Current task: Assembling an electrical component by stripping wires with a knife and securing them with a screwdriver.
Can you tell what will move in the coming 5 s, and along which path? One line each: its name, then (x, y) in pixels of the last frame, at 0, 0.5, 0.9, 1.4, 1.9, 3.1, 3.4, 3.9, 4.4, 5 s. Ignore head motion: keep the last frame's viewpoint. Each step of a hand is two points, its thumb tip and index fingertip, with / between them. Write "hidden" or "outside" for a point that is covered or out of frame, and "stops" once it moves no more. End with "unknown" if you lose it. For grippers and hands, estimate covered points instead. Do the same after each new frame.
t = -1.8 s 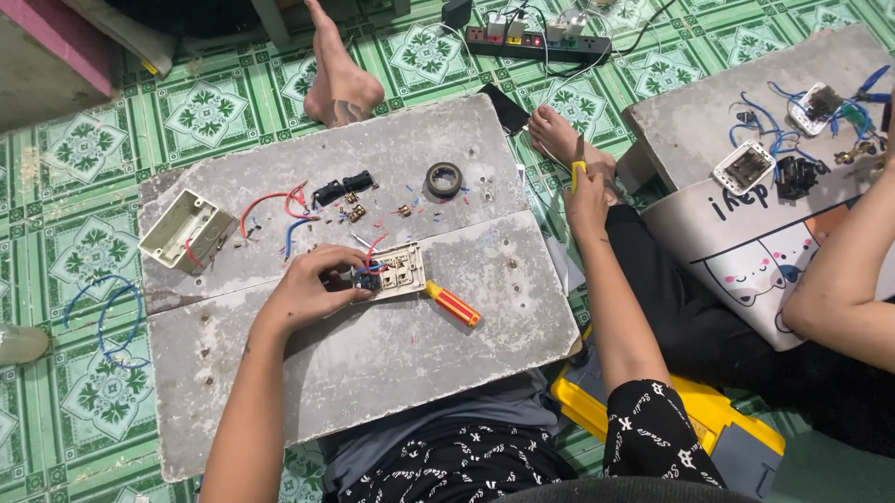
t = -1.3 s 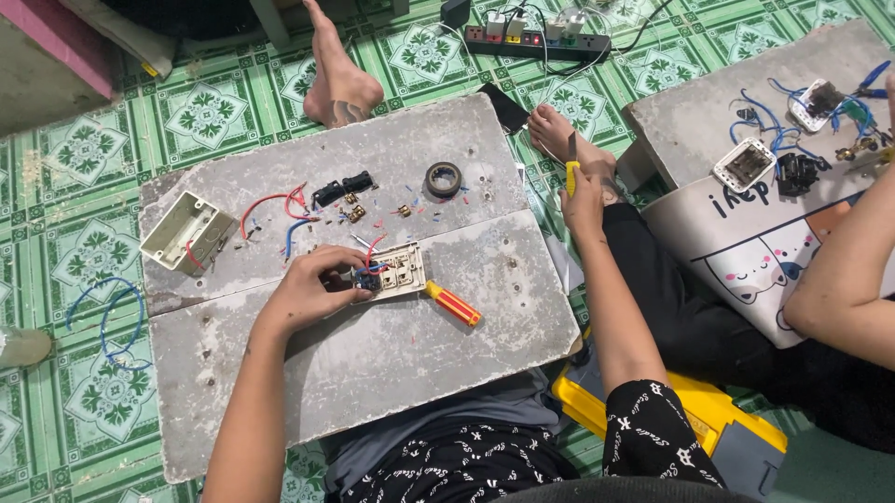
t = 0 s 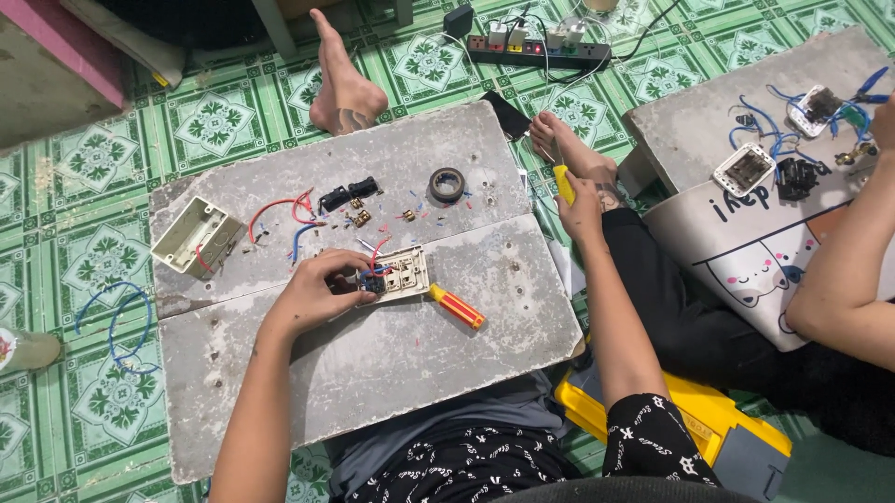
yellow utility knife: (564, 180) (581, 168) (584, 126) (484, 162) (481, 178) (478, 193) (476, 192) (466, 202) (484, 196) (494, 202)
white socket plate with wired module: (390, 277) (391, 278) (389, 279) (386, 277) (386, 276) (387, 276) (387, 275) (388, 277) (387, 276) (380, 260)
left hand: (372, 299)/(369, 275) (373, 298)/(370, 274) (373, 303)/(371, 273) (371, 301)/(368, 271) (369, 300)/(368, 271) (371, 299)/(367, 274) (369, 298)/(366, 274) (368, 300)/(366, 276) (370, 299)/(369, 275) (362, 284)/(356, 264)
right hand: (557, 196)/(568, 170) (580, 192)/(603, 152) (595, 153)/(578, 134) (500, 146)/(475, 155) (487, 152)/(471, 176) (480, 171)/(469, 157) (472, 179)/(468, 154) (462, 188)/(456, 173) (478, 191)/(484, 174) (431, 234)/(417, 209)

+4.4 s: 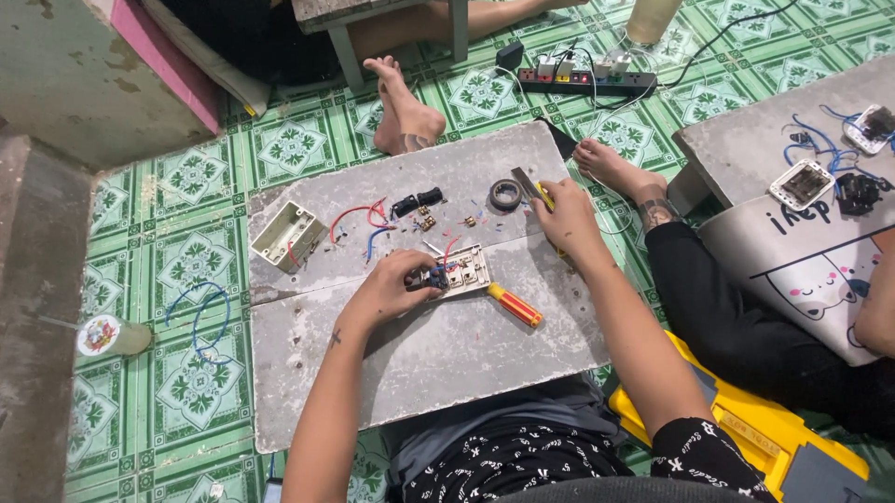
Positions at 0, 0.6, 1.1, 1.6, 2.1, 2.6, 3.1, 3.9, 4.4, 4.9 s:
red and yellow screwdriver: (496, 291) (496, 291) (496, 292) (517, 293) (559, 322) (525, 315) (517, 317) (509, 319) (505, 309) (507, 312)
white socket plate with wired module: (453, 272) (446, 258) (426, 244) (426, 243) (444, 262) (447, 266) stops
left hand: (437, 292)/(437, 271) (429, 279)/(426, 261) (410, 262)/(407, 244) (412, 261)/(407, 242) (426, 275)/(425, 261) (427, 272)/(430, 255) (424, 265)/(424, 260) stops
right hand: (534, 200)/(540, 186) (493, 236)/(482, 213) (482, 300)/(462, 244) (518, 303)/(508, 287) (566, 337)/(542, 308) (529, 327)/(511, 300) (521, 326)/(500, 304) (512, 329)/(495, 312) (513, 325)/(493, 314) (510, 321)/(498, 317)

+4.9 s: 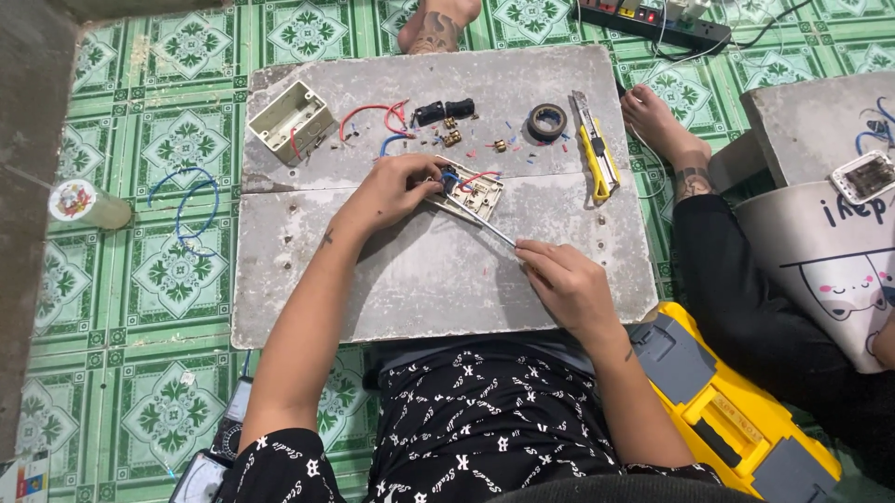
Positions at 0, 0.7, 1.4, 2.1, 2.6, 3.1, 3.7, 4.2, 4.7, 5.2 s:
right hand: (524, 260)/(512, 252) (520, 264)/(512, 258) (524, 261)/(525, 243) (520, 261)/(524, 247) (527, 263)/(532, 249) (523, 269)/(533, 248) (522, 260)/(529, 250) (518, 266)/(524, 252) (544, 237)/(552, 225) (603, 182)/(606, 139)

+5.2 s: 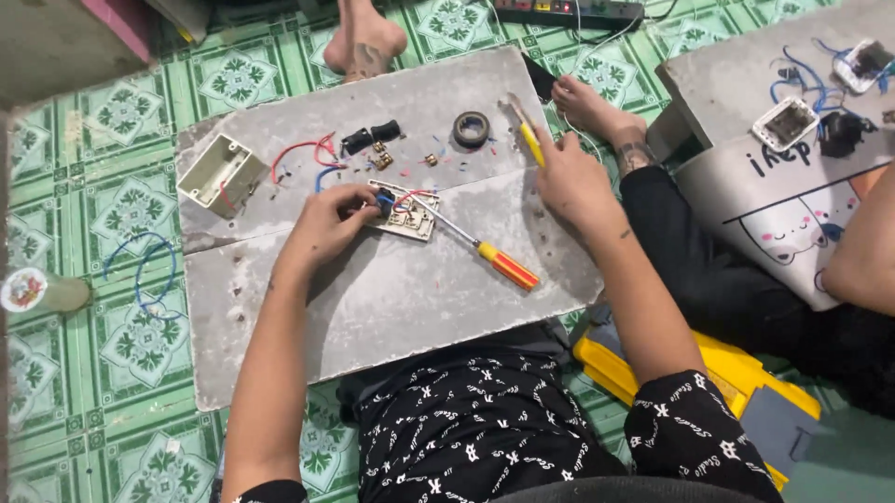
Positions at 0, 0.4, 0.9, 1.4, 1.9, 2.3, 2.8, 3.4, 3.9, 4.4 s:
yellow utility knife: (531, 140) (621, 128) (613, 134) (605, 131) (609, 131) (611, 130) (609, 121) (558, 139) (505, 184) (507, 181)
right hand: (542, 175)/(537, 134) (617, 144)/(630, 124) (608, 146)/(621, 132) (602, 140)/(617, 124) (605, 142)/(617, 128) (604, 142)/(618, 127) (607, 133)/(620, 114) (573, 166)/(576, 124) (521, 198)/(512, 175) (491, 256)/(495, 192)

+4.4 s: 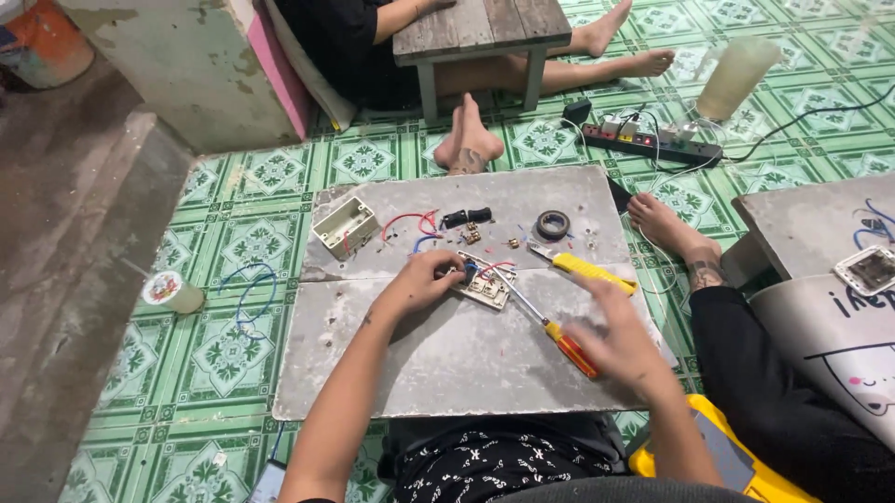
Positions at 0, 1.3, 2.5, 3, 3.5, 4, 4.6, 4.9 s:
right hand: (559, 333)/(572, 277) (550, 353)/(547, 333) (542, 348)/(539, 326) (542, 348)/(537, 334) (539, 341)/(534, 332) (540, 341)/(536, 333) (539, 346)/(540, 327) (538, 344)/(537, 324)

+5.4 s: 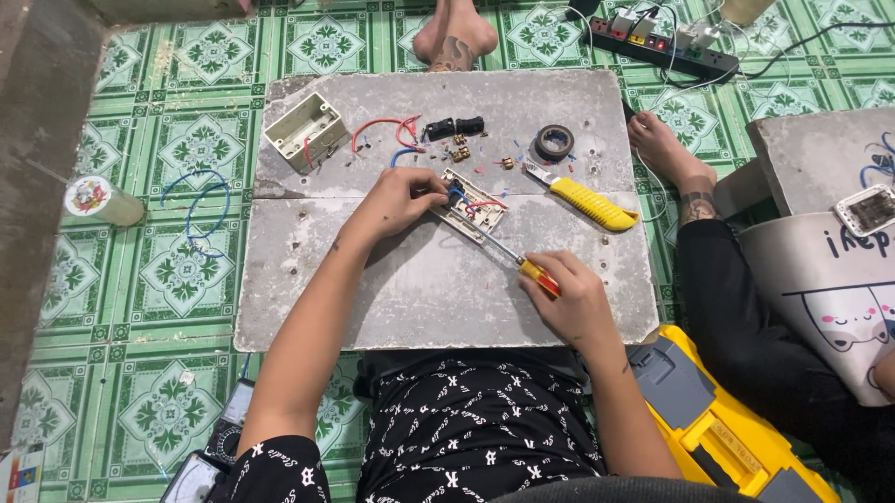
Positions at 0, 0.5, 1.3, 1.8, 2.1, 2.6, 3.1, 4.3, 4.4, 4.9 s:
right hand: (520, 279)/(523, 260) (531, 270)/(535, 263) (522, 278)/(537, 257) (526, 273)/(533, 259) (528, 277)/(534, 262) (526, 276)/(538, 260) (525, 279)/(539, 260) (537, 277)/(552, 270) (537, 278)/(551, 270) (535, 276)/(543, 266)

